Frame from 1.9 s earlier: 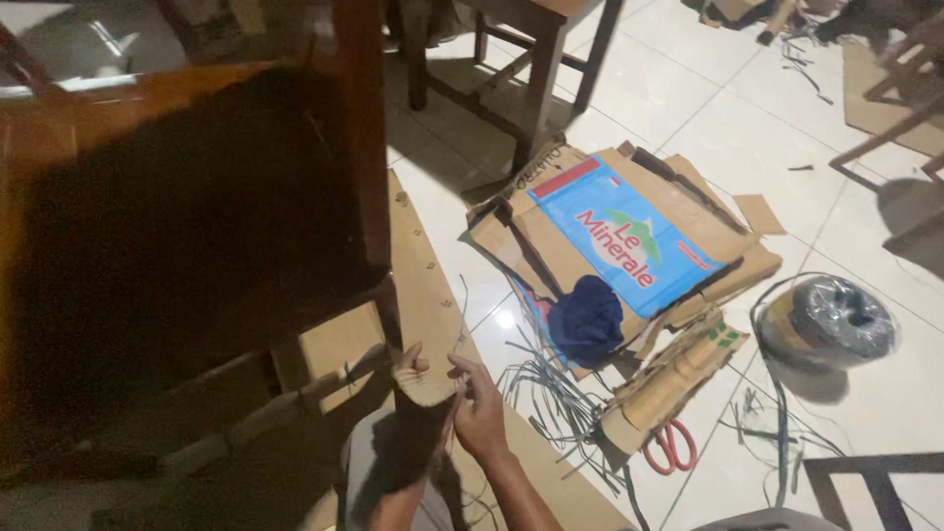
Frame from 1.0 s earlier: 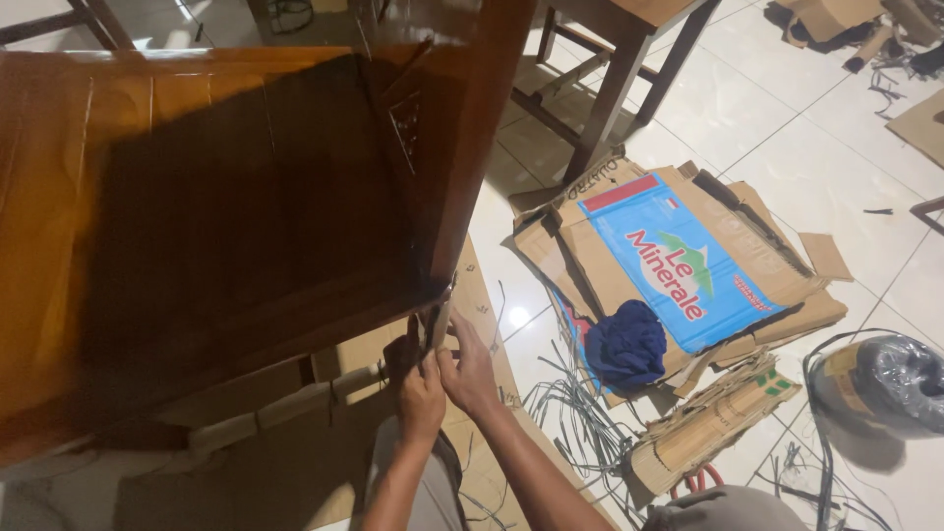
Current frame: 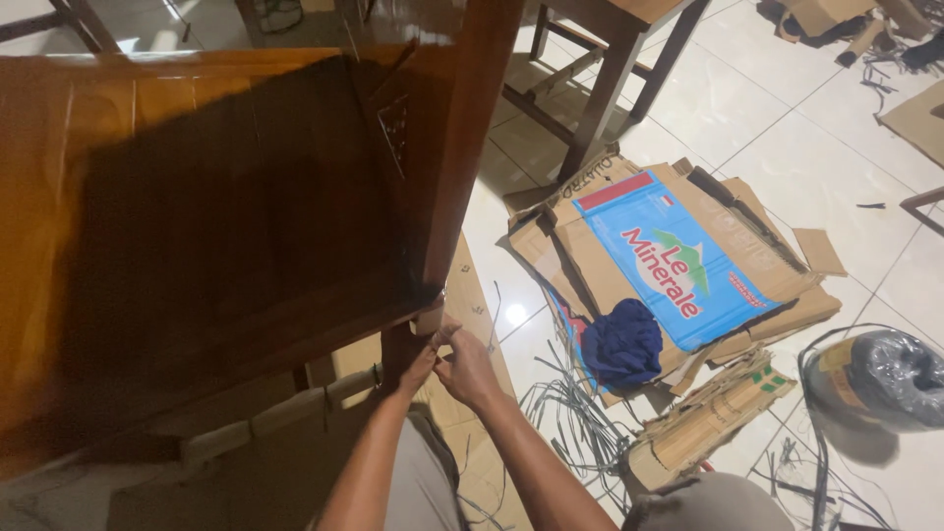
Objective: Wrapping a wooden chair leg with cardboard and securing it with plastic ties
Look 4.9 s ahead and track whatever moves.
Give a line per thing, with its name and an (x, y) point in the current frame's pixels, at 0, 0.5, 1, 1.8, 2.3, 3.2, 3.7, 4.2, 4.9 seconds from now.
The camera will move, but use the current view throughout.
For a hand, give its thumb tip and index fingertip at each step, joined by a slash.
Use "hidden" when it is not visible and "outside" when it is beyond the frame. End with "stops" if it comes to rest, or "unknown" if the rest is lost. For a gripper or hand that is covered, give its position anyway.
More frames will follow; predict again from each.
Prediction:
varnished wooden chair: (248, 214) (248, 214) (248, 214) (237, 214) (233, 205) (213, 189) (248, 173) (240, 182) (267, 167)
curled cardboard sleeve: (428, 324) (426, 318) (410, 320) (418, 312) (422, 308) (390, 303) (399, 323) (402, 325) (417, 336)
left hand: (466, 330)/(440, 316) (464, 319)/(430, 313) (447, 320)/(424, 309) (419, 353)/(381, 327) (350, 381)/(325, 381) (273, 375)/(279, 354) (322, 346)/(299, 339) (383, 415)/(375, 411) (455, 424)/(448, 399)
right hand: (431, 355)/(437, 348) (437, 378)/(441, 335) (537, 397)/(534, 391) (386, 326)/(405, 294) (400, 320)/(404, 302) (360, 313)/(380, 286) (369, 323)/(393, 302) (407, 344)/(413, 272) (417, 352)/(435, 300)

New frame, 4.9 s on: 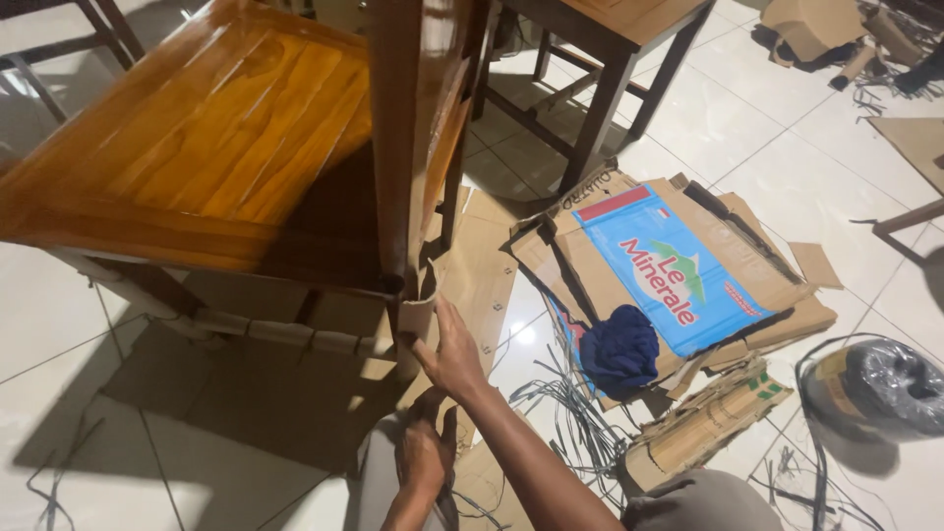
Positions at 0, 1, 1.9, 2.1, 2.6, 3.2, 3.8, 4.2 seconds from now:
dark plastic tie: hidden hidden hidden hidden hidden (542, 422) (522, 435) (538, 405)
left hand: (451, 415)/(445, 392) (467, 422)/(459, 407) (536, 442)/(533, 433) (538, 444)/(537, 435) (540, 445)/(539, 436) (541, 429)/(536, 419) (530, 412)/(533, 417) (530, 436)/(527, 435)
right hand: (415, 341)/(434, 292) (433, 369)/(480, 313) (593, 441)/(594, 433) (606, 446)/(599, 445) (559, 441)/(557, 423) (556, 432)/(556, 417) (522, 462)/(523, 469) (553, 409)/(537, 405)

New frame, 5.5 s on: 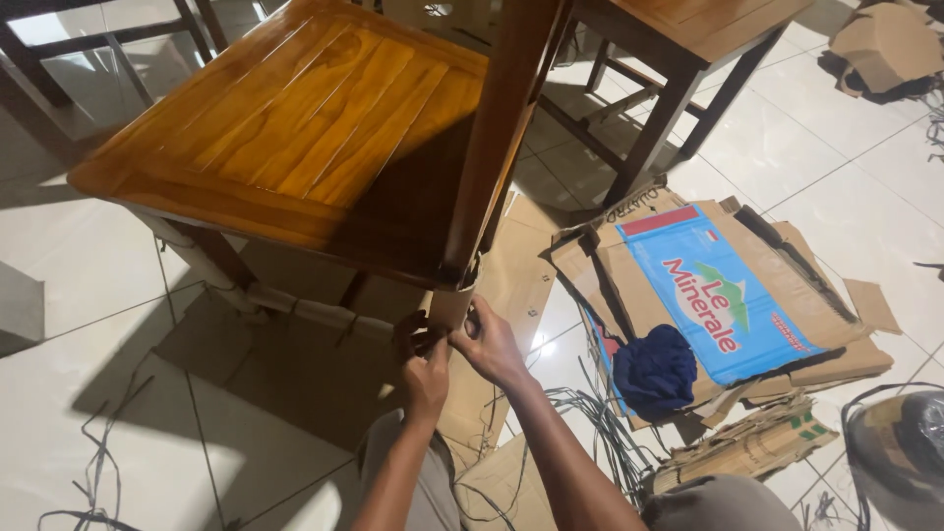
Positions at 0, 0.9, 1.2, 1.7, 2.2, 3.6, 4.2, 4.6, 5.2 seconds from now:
dark plastic tie: (443, 335) (473, 313) (484, 305) (469, 301) hidden (451, 324) stops
left hand: (448, 341)/(451, 360) (461, 314)/(459, 301) (466, 294)/(461, 317) (470, 316)/(459, 298) (466, 329)/(453, 311) (439, 327)/(435, 325) (448, 331)/(447, 337) (439, 336)/(458, 333) (438, 343)/(450, 342)
right hand: (450, 342)/(458, 313) (462, 336)/(463, 316) (506, 298)/(505, 287) (468, 312)/(459, 280) (442, 313)/(456, 295) (456, 318)/(462, 301) (449, 341)/(440, 333) (448, 361)/(439, 339) (460, 342)/(456, 338)

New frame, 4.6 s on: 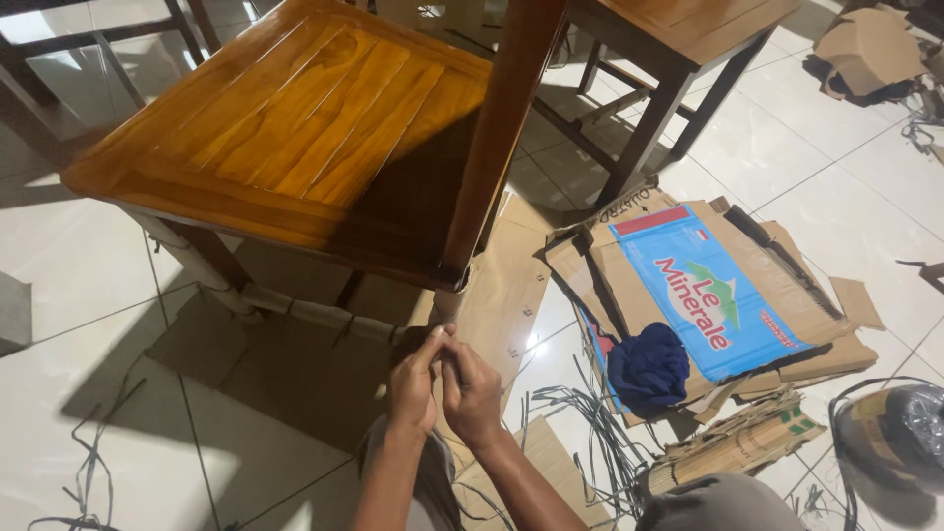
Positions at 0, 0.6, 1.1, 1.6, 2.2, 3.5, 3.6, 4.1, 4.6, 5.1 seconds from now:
dark plastic tie: (445, 330) (450, 331) (420, 348) (422, 355) (450, 353) (442, 327) (443, 327) (446, 330) (460, 311) (441, 324)
left hand: (435, 336)/(454, 332) (434, 343)/(446, 341) (427, 354)/(431, 364) (431, 359)/(430, 344) (431, 353)/(437, 338) (438, 338)/(435, 353) (435, 337)/(434, 387) (428, 331)/(439, 331) (434, 317)/(439, 315) (428, 366)/(434, 353)
right hand: (445, 360)/(437, 339) (457, 341)/(453, 337) (440, 323)/(438, 317) (444, 325)/(444, 334) (443, 330)/(446, 339) (449, 335)/(444, 330) (448, 335)/(444, 331) (445, 335)/(442, 333) (449, 326)/(446, 335) (438, 338)/(443, 343)

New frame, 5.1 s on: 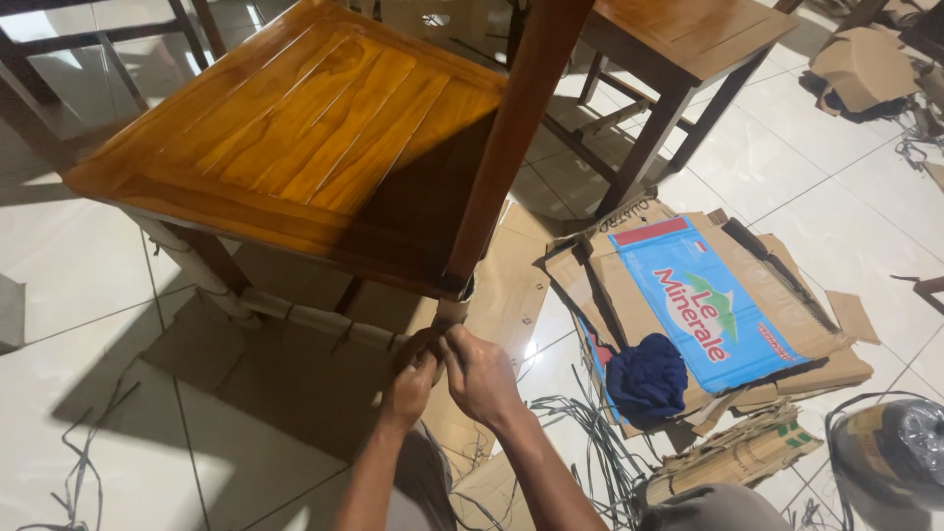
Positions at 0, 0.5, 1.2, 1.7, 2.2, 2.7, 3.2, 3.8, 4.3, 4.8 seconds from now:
dark plastic tie: (443, 332) (447, 342) (443, 327) (456, 324) (455, 327) (453, 328) (452, 333) (463, 333) (464, 333) (467, 317)
left hand: (427, 373)/(434, 360) (436, 363)/(444, 358) (406, 339)/(417, 354) (437, 349)/(447, 364) (439, 358)/(450, 370) (446, 367)/(461, 371) (446, 365)/(464, 364) (452, 338)/(466, 326) (455, 331)/(465, 326) (457, 331)/(463, 328)
right hand: (442, 346)/(446, 351) (444, 356)/(443, 354) (469, 327)/(465, 326) (468, 323)/(462, 324) (471, 325)/(467, 323) (469, 337)/(460, 331) (460, 350)/(450, 337) (462, 336)/(460, 334) (469, 335)/(468, 337) (469, 334)/(469, 330)

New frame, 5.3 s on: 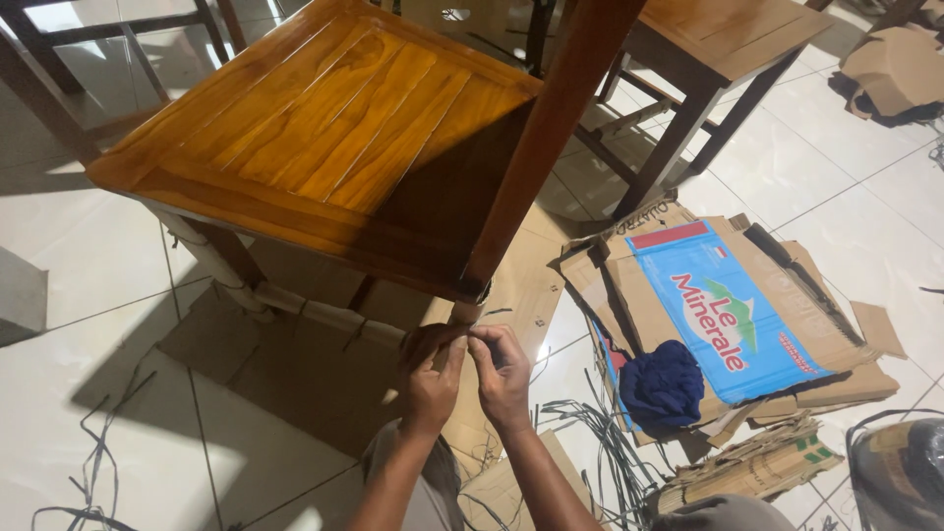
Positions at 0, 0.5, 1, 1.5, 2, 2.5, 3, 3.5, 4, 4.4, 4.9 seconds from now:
dark plastic tie: hidden hidden hidden hidden hidden hidden (534, 418) (553, 435) (589, 473) (585, 480) (579, 488)
dark plastic tie: hidden hidden hidden hidden hidden hidden hidden hidden hidden (595, 438) (574, 432)
left hand: (464, 335)/(461, 329) (470, 342)/(476, 337) (445, 352)/(448, 343) (460, 334)/(453, 322) (453, 348)/(454, 342) (490, 379)/(488, 375) (545, 452)/(543, 452) (563, 490)/(557, 471) (589, 488)/(588, 483) (589, 451)/(593, 439) (546, 399)/(552, 396)
right hand: (473, 338)/(468, 332) (471, 340)/(465, 334) (487, 333)/(493, 324) (490, 331)/(492, 326) (496, 328)/(496, 335) (553, 387)/(552, 393) (598, 464)/(598, 460) (609, 474)/(612, 458) (612, 478)/(616, 462) (596, 457)/(596, 449) (614, 471)/(612, 470)

